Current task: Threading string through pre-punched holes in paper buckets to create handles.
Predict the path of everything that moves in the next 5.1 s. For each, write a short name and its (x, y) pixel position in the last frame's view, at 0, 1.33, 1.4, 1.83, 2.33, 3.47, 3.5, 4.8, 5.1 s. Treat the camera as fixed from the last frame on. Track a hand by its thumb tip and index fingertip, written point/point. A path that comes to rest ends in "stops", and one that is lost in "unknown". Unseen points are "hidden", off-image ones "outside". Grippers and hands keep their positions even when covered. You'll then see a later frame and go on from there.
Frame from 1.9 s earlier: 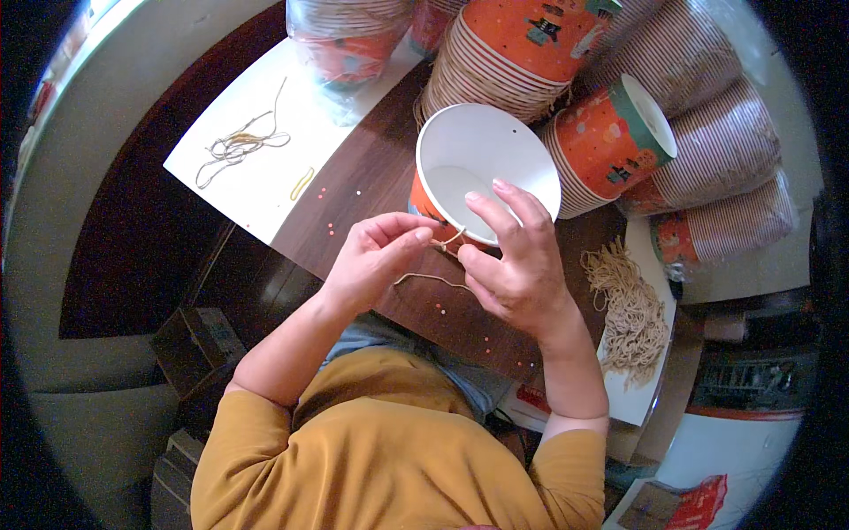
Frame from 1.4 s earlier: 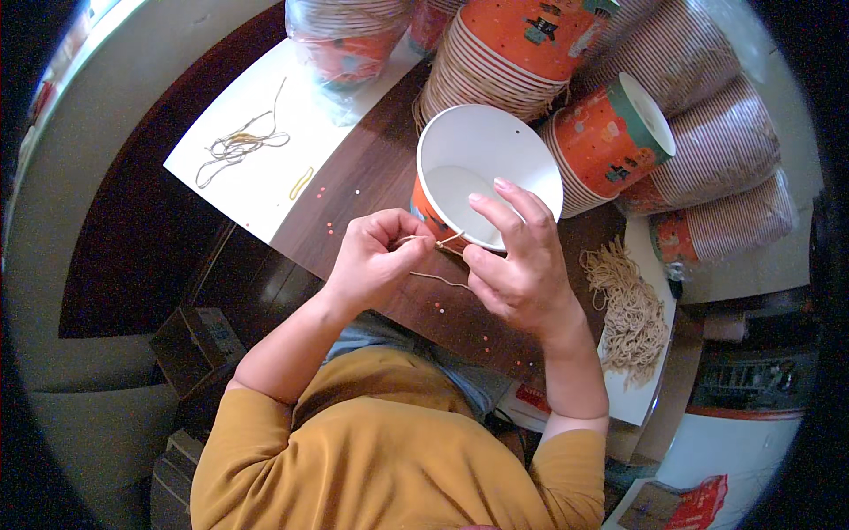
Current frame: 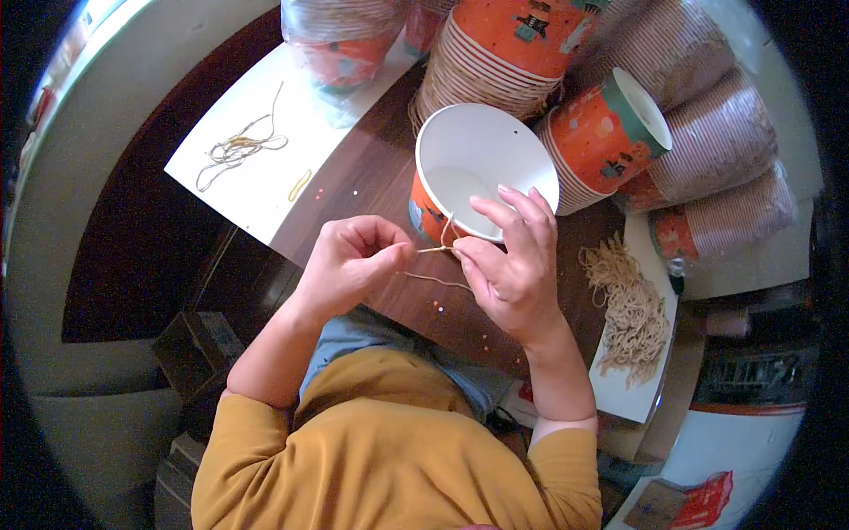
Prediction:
orange paper bucket: (483, 179) (525, 199) (527, 200) (554, 236) (551, 243) (544, 250) (545, 252) (549, 260) (550, 261)
piece of beige string: (435, 249) (497, 321) (499, 304) (549, 251) (559, 210) (547, 260) (547, 264) (508, 216) (503, 222)
left hand: (407, 247)/(409, 249) (478, 334)/(478, 325) (462, 311)/(462, 303) (450, 214)/(447, 214) (558, 192)/(570, 179) (492, 196)/(503, 188) (491, 204)/(500, 193) (490, 215)/(496, 203) (486, 223)/(483, 217)
right hand: (468, 254)/(469, 242) (485, 344)/(471, 292) (529, 315)/(517, 293) (626, 261)/(621, 269) (576, 216)/(563, 221) (521, 203)/(521, 209) (519, 207)/(519, 213) (512, 217)/(511, 223) (509, 230)/(508, 229)

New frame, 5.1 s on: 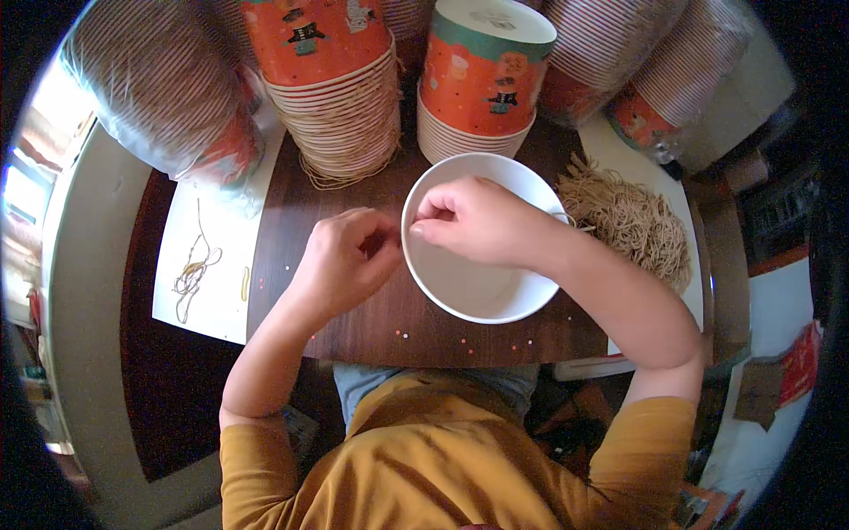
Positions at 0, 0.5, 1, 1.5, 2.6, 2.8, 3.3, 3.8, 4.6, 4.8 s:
orange paper bucket: (484, 241) (477, 238) (483, 278) (475, 259) (349, 223) (334, 229) (326, 230) (315, 236) (321, 215) (330, 214)
piece of beige string: (411, 229) (430, 271) (394, 284) (402, 307) (364, 274) (362, 273) (337, 270) (326, 265) (314, 266) (314, 257)
left hand: (392, 242)/(389, 236) (383, 278)/(391, 279) (417, 314)/(419, 309) (403, 336)/(403, 323) (362, 307)/(355, 303) (357, 311)/(349, 308) (368, 317)/(361, 302) (355, 315)/(352, 311) (335, 313)/(339, 309) (329, 313)/(331, 305)
right hand: (417, 236)/(423, 233) (490, 326)/(498, 288) (408, 260)/(419, 243) (433, 334)/(436, 323) (383, 310)/(370, 298) (379, 301)/(364, 299) (380, 296)/(368, 301) (364, 293)/(349, 295) (380, 277)/(393, 266) (376, 302)/(375, 278)

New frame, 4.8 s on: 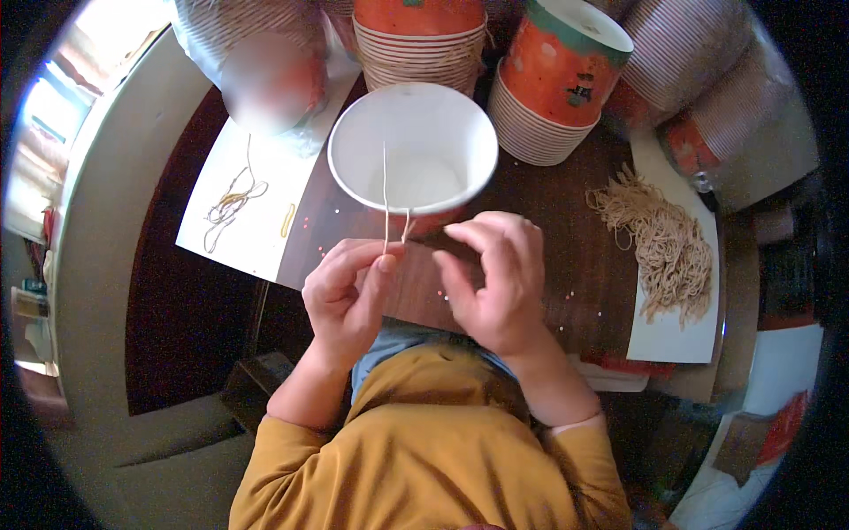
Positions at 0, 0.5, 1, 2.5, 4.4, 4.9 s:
orange paper bucket: (413, 159) (421, 187) (406, 201) outside stops
piece of beige string: (386, 199) (404, 192) (390, 231) hidden hidden hidden
orange paper bucket: (562, 65) (562, 65) (562, 65) (569, 57) (490, 208) (502, 207)
left hand: (391, 260)/(394, 252) (388, 306)/(378, 300) (354, 349)/(368, 342) (443, 138)/(419, 86) (435, 280)/(444, 259) (494, 304)/(513, 289)
right hand: (442, 256)/(450, 230) (408, 265)/(419, 255) (481, 141)/(484, 101) (597, 53)/(614, 31) (629, 257)/(629, 255) (662, 234)/(651, 235)

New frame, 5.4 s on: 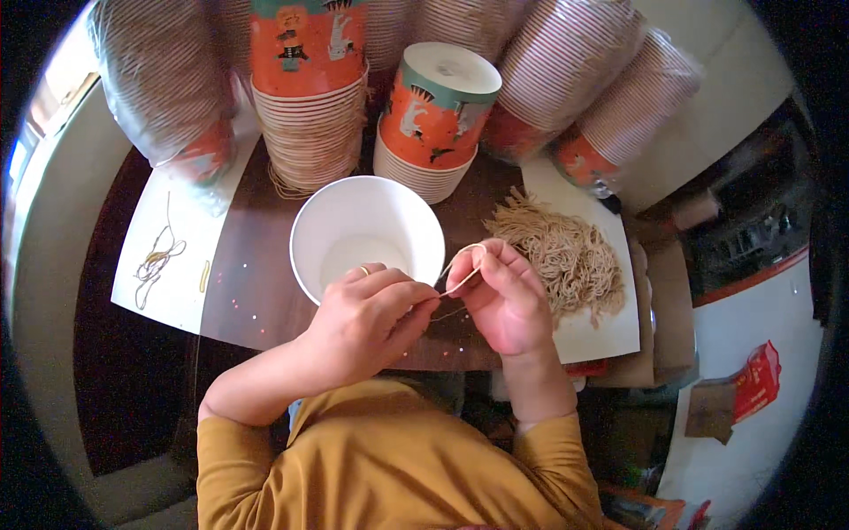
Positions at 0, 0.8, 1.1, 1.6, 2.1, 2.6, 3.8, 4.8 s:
orange paper bucket: (366, 242) (366, 242) (366, 242) (371, 252) (368, 251) (364, 271) (360, 278) (370, 273)
piece of beige string: (459, 272) (410, 328) (408, 328) (436, 316) (410, 255) (424, 268) (335, 322) (332, 317)
left hand: (427, 316)/(429, 298) (396, 374)/(398, 354) (382, 384)/(385, 373) (320, 305)/(301, 278) (310, 295)/(290, 245) (287, 276)/(288, 261) (290, 326)/(288, 308) (301, 330)/(296, 328)
right hand: (492, 253)/(474, 260) (416, 360)/(411, 345) (418, 372)/(413, 359) (417, 228)/(419, 222) (426, 267)/(428, 253) (431, 261)/(439, 259) (318, 301)/(320, 303) (336, 336)/(321, 303)

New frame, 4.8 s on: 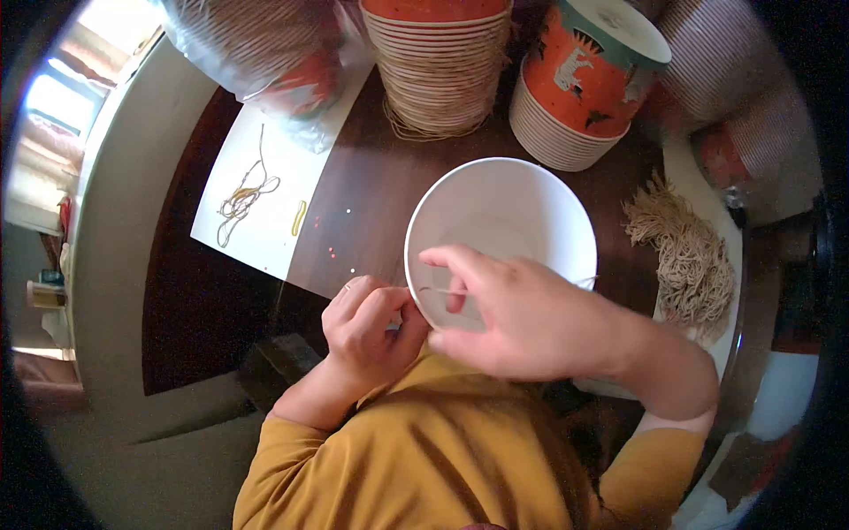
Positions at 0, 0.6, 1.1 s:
orange paper bucket: (500, 245) (496, 193) (496, 215)
piece of beige string: (448, 291) (439, 269) (463, 293)
left hand: (408, 300)/(403, 299) (422, 298)/(428, 288) (443, 325)/(462, 310)
right hand: (452, 325)/(440, 278) (514, 284)/(541, 279) (454, 352)/(454, 343)

